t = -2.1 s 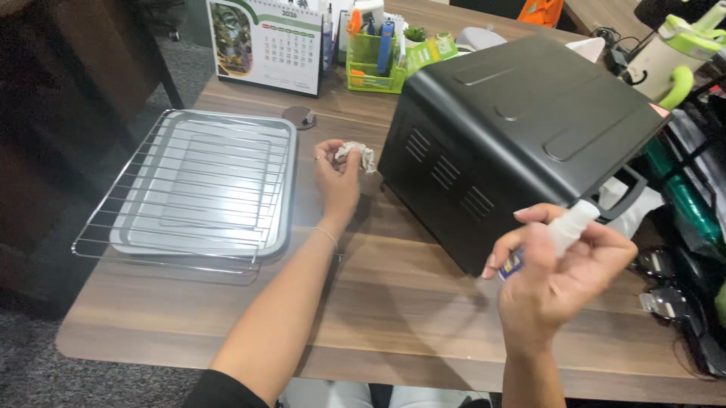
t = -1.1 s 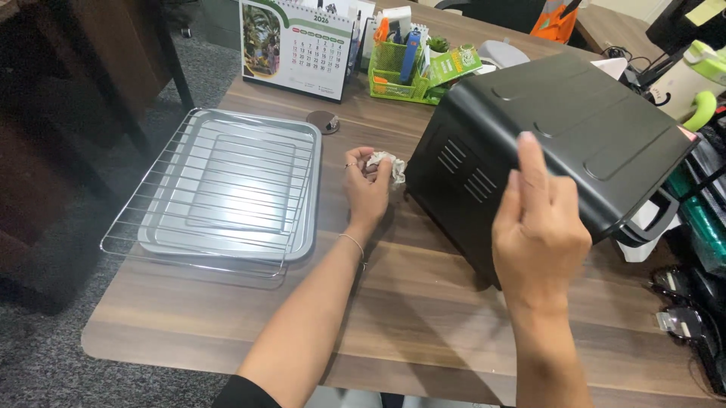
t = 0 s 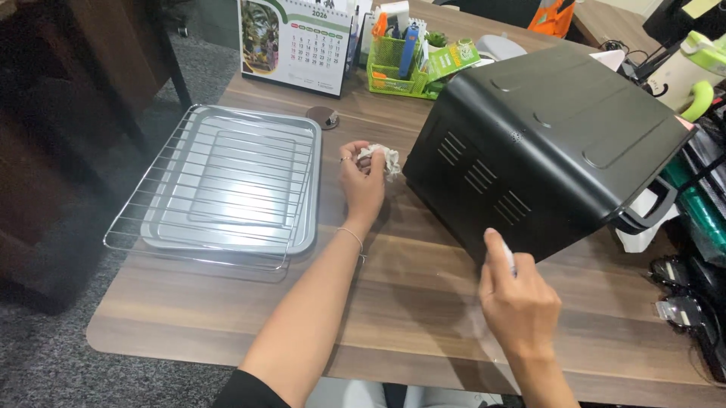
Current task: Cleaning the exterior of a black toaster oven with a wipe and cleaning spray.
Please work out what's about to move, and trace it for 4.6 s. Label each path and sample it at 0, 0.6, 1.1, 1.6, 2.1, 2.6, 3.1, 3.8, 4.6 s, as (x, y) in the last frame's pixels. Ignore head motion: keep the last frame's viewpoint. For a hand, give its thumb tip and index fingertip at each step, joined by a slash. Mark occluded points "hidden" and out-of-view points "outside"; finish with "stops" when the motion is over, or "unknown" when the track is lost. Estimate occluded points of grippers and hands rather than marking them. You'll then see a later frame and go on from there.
small spray bottle with blue label: (507, 258) (675, 260) (626, 263) (618, 255) stops
crumpled white wipe: (381, 159) (390, 162) (395, 160) (397, 162) (427, 206) (556, 208) (529, 193) (434, 98) (455, 119)
black toaster oven: (544, 156) (544, 156) (544, 156) (544, 156) (544, 156) (544, 156) (530, 151) (529, 152) (537, 150)
left hand: (379, 151)/(367, 146) (387, 151)/(385, 143) (387, 151)/(388, 146) (382, 149)/(387, 147) (430, 193)/(442, 187) (396, 155)/(390, 144) (386, 144)/(409, 144) (388, 151)/(404, 146) (396, 157)/(407, 150)
right hand: (490, 265)/(489, 233) (690, 254)/(704, 253) (619, 265)/(644, 263) (642, 286)/(719, 303) (433, 220)/(423, 192) (560, 213)/(585, 201) (549, 211)/(536, 177) (447, 126)/(440, 93) (473, 127)/(471, 95)

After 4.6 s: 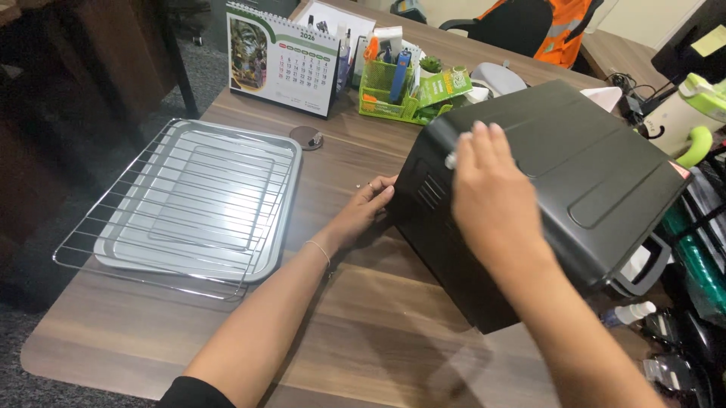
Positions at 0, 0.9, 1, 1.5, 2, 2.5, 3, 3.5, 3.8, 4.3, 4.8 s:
crumpled white wipe: (453, 160) (427, 138) (424, 136) (482, 223) (538, 271) (430, 156) (412, 186) (411, 207) (473, 265) (509, 298) (407, 218)
black toaster oven: (540, 195) (546, 203) (544, 202) (545, 201) (553, 205) (551, 203) (544, 209) (547, 207) (547, 206) (551, 201) (553, 207)
left hand: (392, 189)/(404, 183) (380, 177)/(410, 182) (378, 176)/(408, 183) (383, 179)/(404, 191) (403, 198)/(414, 185) (388, 185)/(415, 193) (367, 174)/(407, 195) (367, 174)/(409, 195) (372, 174)/(412, 199) (404, 203)/(414, 200) (397, 222)/(409, 210)
right hand: (471, 170)/(470, 136) (417, 184)/(419, 147) (426, 166)/(430, 127) (500, 269)/(494, 222) (541, 293)/(539, 269) (414, 187)/(423, 173) (404, 217)/(407, 198) (407, 240)/(412, 226) (470, 289)/(469, 267) (505, 315)/(503, 304) (407, 250)/(409, 232)

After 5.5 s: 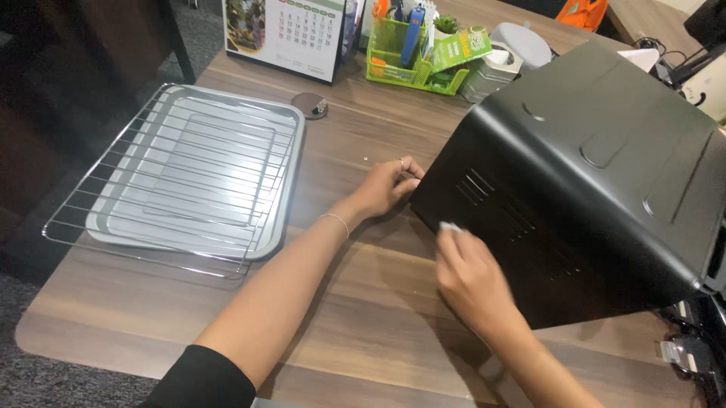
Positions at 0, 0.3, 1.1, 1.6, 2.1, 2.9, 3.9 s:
crumpled white wipe: (450, 229) (404, 192) (607, 287) (557, 302) (559, 303) (535, 279) (498, 252)
left hand: (417, 183)/(418, 178) (411, 165)/(418, 177) (417, 183)/(424, 176) stops
right hand: (448, 260)/(447, 239) (402, 226)/(406, 209) (597, 313)/(587, 290) (556, 326)/(552, 309) (554, 332)/(555, 310) (533, 302)/(531, 284) (496, 271)/(497, 253)

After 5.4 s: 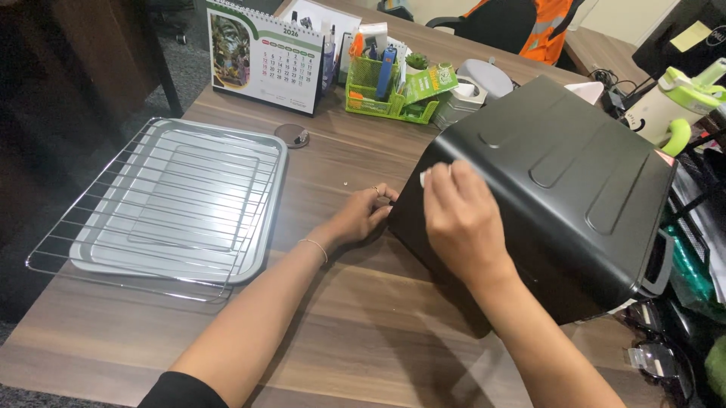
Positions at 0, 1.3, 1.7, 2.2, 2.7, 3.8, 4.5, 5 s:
crumpled white wipe: (425, 178) (427, 169) (403, 205) (482, 156) (613, 299) (551, 254) (487, 222) (407, 233)
right hand: (427, 191)/(429, 173) (420, 202)/(422, 174) (402, 242)/(401, 221) (480, 184)/(475, 169) (596, 322)/(599, 312) (540, 272)/(545, 260) (483, 241)/(484, 227) (413, 257)/(410, 242)

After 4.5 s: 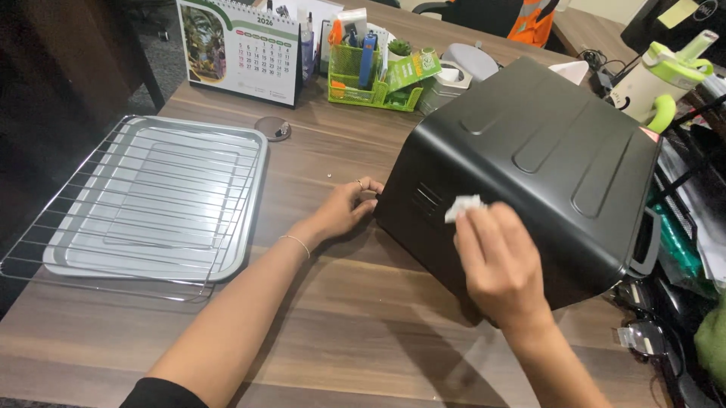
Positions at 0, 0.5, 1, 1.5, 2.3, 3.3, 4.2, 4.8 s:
crumpled white wipe: (464, 207) (386, 222) (385, 175) (418, 254) (598, 224) (528, 253) (411, 136) (517, 218)
right hand: (461, 227)/(460, 213) (394, 247)/(390, 231) (386, 203)/(387, 186) (429, 290)/(423, 264) (608, 244)/(604, 229) (554, 273)/(532, 253) (435, 137)/(416, 132) (528, 241)/(508, 210)

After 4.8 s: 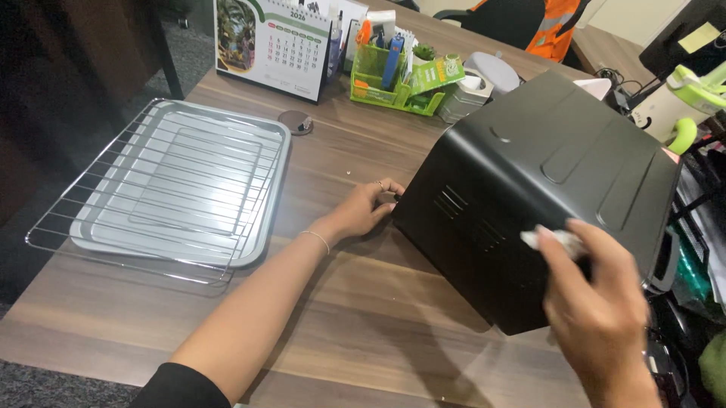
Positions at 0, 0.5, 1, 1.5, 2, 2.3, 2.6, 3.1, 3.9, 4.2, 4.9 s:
crumpled white wipe: (552, 240) (468, 116) (419, 172) (442, 160) (634, 253) (542, 297) (483, 315) (515, 274) (501, 262) (529, 291) (528, 286)
right hand: (560, 264)/(544, 232) (470, 134)/(476, 133) (410, 207)/(420, 193) (442, 188)/(444, 180) (641, 292)/(632, 264) (541, 321)/(535, 303) (486, 332)/(483, 315) (514, 294)/(511, 276) (505, 273)/(515, 264) (529, 297)/(540, 293) (534, 295)/(544, 287)

